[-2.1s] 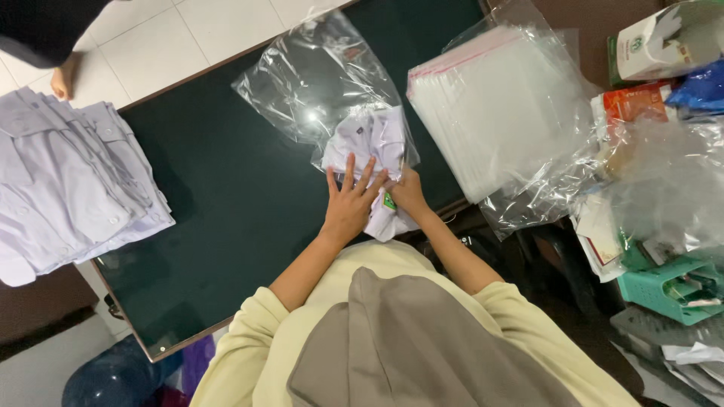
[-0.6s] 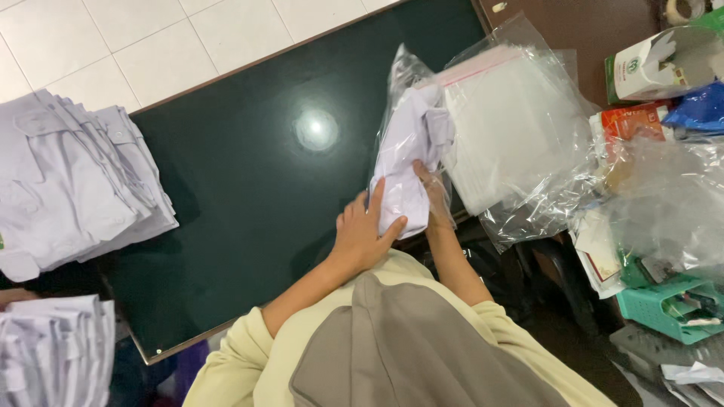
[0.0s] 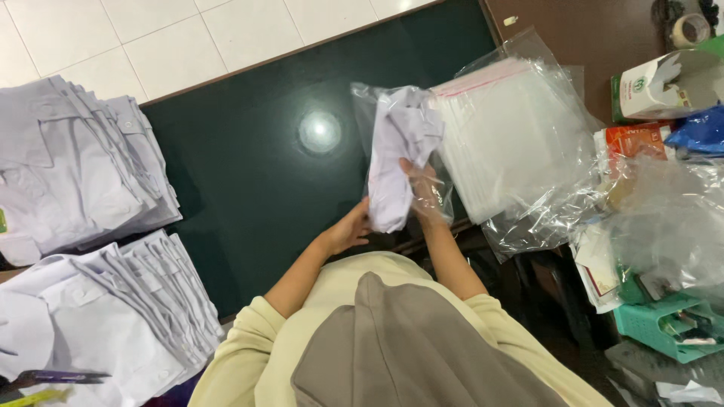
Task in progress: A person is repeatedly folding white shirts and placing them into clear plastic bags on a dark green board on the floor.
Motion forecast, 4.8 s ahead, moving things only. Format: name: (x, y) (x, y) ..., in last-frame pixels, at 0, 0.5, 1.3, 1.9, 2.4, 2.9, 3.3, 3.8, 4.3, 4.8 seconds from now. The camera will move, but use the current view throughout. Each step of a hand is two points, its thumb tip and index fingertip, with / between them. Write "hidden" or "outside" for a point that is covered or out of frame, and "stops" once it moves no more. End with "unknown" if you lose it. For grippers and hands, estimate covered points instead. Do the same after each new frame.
folded white shirt with green badge: (398, 153) (368, 169) (380, 177) (380, 178) (374, 173) (375, 172) (376, 176) (379, 181) (378, 170) (364, 121)
clear plastic bag: (400, 153) (370, 162) (380, 174) (380, 176) (373, 171) (374, 170) (376, 174) (379, 179) (378, 170) (366, 121)
left hand: (366, 198)/(374, 210) (373, 220)/(357, 213) (370, 227)/(357, 220) (363, 219)/(354, 215) (359, 231)/(347, 216) (357, 227)/(344, 215) (352, 216)/(344, 217) (349, 214)/(338, 215) (348, 208)/(340, 211) (410, 177)/(409, 154)
right hand: (381, 158)/(398, 152) (383, 173)/(407, 148) (369, 229)/(379, 194) (372, 202)/(369, 177) (340, 183)/(339, 156) (366, 150)/(347, 138) (354, 210)/(338, 197) (357, 242)/(354, 202) (365, 237)/(364, 193) (355, 225)/(355, 217)

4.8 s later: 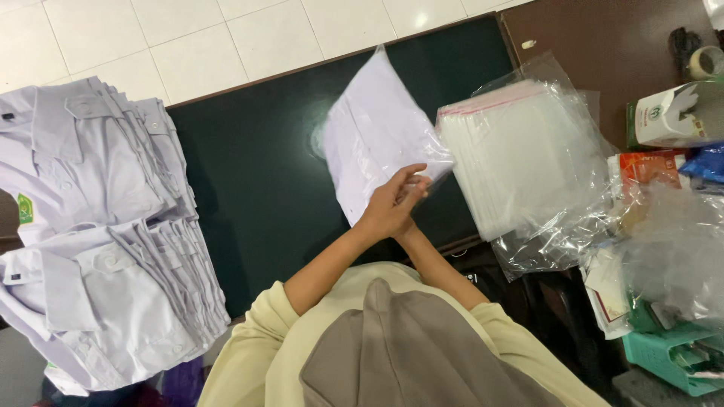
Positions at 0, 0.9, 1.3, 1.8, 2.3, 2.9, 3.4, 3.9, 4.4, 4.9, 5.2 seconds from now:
folded white shirt with green badge: (379, 136) (339, 147) (335, 160) (335, 198) (307, 131) (330, 182) (327, 177) (326, 173) (324, 176) stops
clear plastic bag: (381, 136) (339, 148) (335, 162) (335, 202) (308, 140) (330, 185) (328, 180) (326, 177) (325, 180) stops
left hand: (423, 193)/(422, 170) (349, 219)/(343, 224) (349, 228)/(348, 234) (348, 254)/(351, 258) (264, 199)/(263, 198) (336, 260)/(321, 231) (339, 241)/(351, 217) (331, 238)/(348, 218) (323, 242)/(339, 223) (314, 269)/(314, 259) (310, 260)/(311, 260)
right hand: (364, 236)/(363, 228) (370, 200)/(388, 197) (376, 213)/(390, 204) (391, 223)/(413, 199) (363, 154)/(384, 124) (385, 220)/(396, 213) (393, 223)/(392, 222) (391, 220)/(393, 220) (400, 225)/(394, 219) (381, 232)/(379, 232) (383, 225)/(383, 224)

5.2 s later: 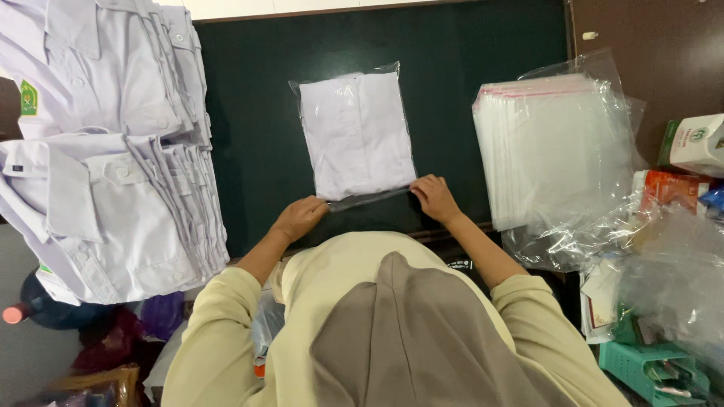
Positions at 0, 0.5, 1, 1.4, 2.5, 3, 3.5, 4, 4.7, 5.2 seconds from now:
folded white shirt with green badge: (356, 135) (359, 131) (355, 146) (354, 146) (353, 143) (368, 145) (470, 167) (723, 36) (645, 91) (645, 91)
clear plastic bag: (356, 137) (359, 130) (355, 144) (353, 144) (354, 141) (369, 145) (472, 165) outside (644, 89) (644, 89)
left hand: (326, 214)/(326, 214) (331, 192)/(325, 195) (334, 205)/(320, 209) (335, 203)/(320, 207) (323, 216)/(329, 209) (377, 194)/(379, 194) (394, 158)/(393, 140) (358, 191)/(360, 187) (269, 207)/(228, 181) (180, 296)/(152, 258)
right hand: (409, 193)/(409, 192) (411, 182)/(415, 177) (412, 198)/(413, 189) (390, 210)/(378, 198) (394, 206)/(390, 176) (391, 215)/(406, 181) (510, 170)/(511, 167) outside (607, 131)/(626, 126) (405, 171)/(400, 164)

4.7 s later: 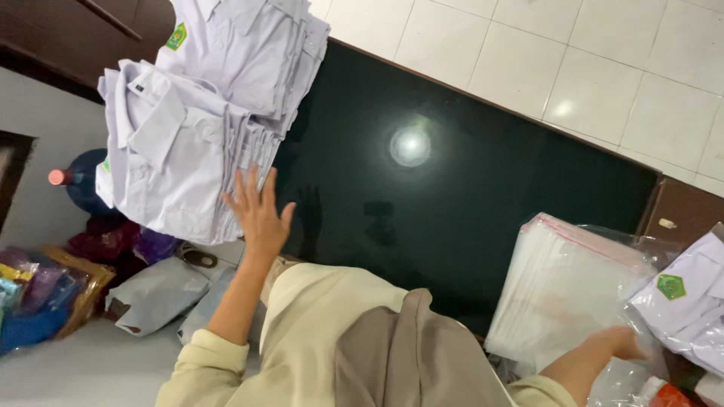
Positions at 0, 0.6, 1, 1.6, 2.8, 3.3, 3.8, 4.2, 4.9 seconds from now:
folded white shirt with green badge: (167, 153) (161, 155) (160, 157) (340, 210) (392, 209) stops
left hand: (294, 214)/(274, 178) (182, 244)/(181, 202) (191, 236)/(202, 204) (365, 281)/(374, 253) (364, 212)/(357, 206) (348, 185)/(341, 181) (365, 187)/(352, 180) (357, 183)/(360, 193) (369, 219)/(348, 213)
right hand: (632, 314)/(652, 321) (424, 245)/(424, 237) (300, 199)/(286, 198) (363, 221)/(364, 212) (438, 216)/(441, 219) (432, 214)/(441, 219) (426, 210)/(435, 217) (437, 213)/(441, 219) (442, 214)/(442, 219)

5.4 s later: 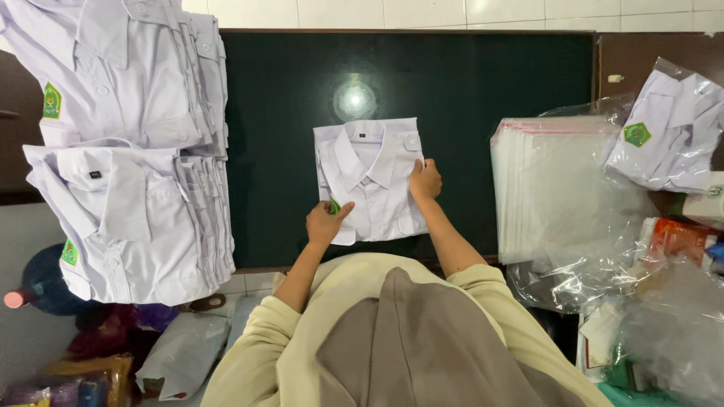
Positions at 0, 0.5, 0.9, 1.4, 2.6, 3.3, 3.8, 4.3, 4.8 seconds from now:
folded white shirt with green badge: (370, 181) (368, 182) (367, 181) (372, 181) (377, 186) (377, 186) (376, 186) (371, 182) (420, 201)
clear plastic bag: hidden hidden hidden hidden (577, 196) (394, 176) (318, 174) (277, 155) (298, 156)
left hand: (355, 211)/(333, 215) (328, 199)/(323, 215) (328, 200)/(315, 203) (337, 212)/(334, 188) (290, 267)/(289, 247) (330, 231)/(328, 202) (292, 230)/(283, 217) (285, 211)/(276, 200) (296, 222)/(295, 223)
right hand: (419, 164)/(421, 168) (418, 165)/(421, 169) (417, 165)/(424, 164) (425, 171)/(412, 152) (586, 214)/(586, 209) (343, 221)/(334, 219) (371, 218)/(370, 199) (384, 204)/(424, 196) (445, 221)/(463, 218)

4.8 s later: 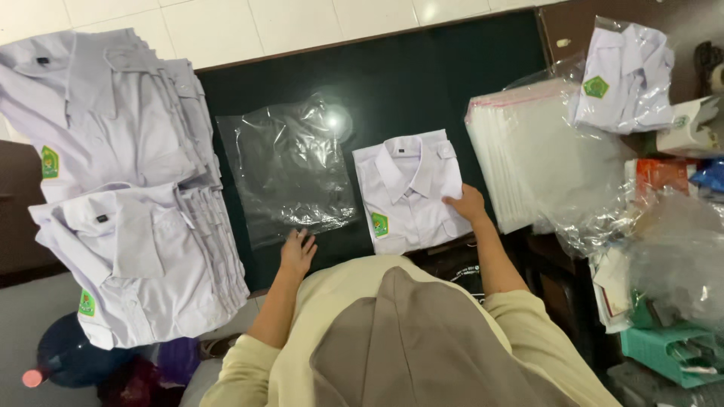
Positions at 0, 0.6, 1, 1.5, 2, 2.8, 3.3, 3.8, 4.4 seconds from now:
folded white shirt with green badge: (412, 192) (406, 201) (407, 205) (395, 206) (417, 204) (437, 207) (411, 229) (412, 210) (415, 189)
clear plastic bag: (287, 170) (284, 169) (284, 169) (284, 169) (290, 175) (327, 156) (356, 152) (362, 148) (425, 162)
left hand: (298, 235)/(297, 237) (389, 197)/(357, 192) (398, 200)/(372, 195) (398, 211)/(388, 204) (353, 249)/(359, 214) (332, 214)/(326, 210) (370, 198)/(374, 190) (387, 215)/(391, 190) (425, 258)/(429, 221)
right hand: (438, 202)/(455, 197) (416, 193)/(448, 184) (417, 202)/(446, 194) (376, 233)/(415, 196) (408, 206)/(423, 188) (434, 207)/(438, 208) (417, 255)/(409, 237) (402, 229)/(409, 216) (397, 209)/(399, 210)

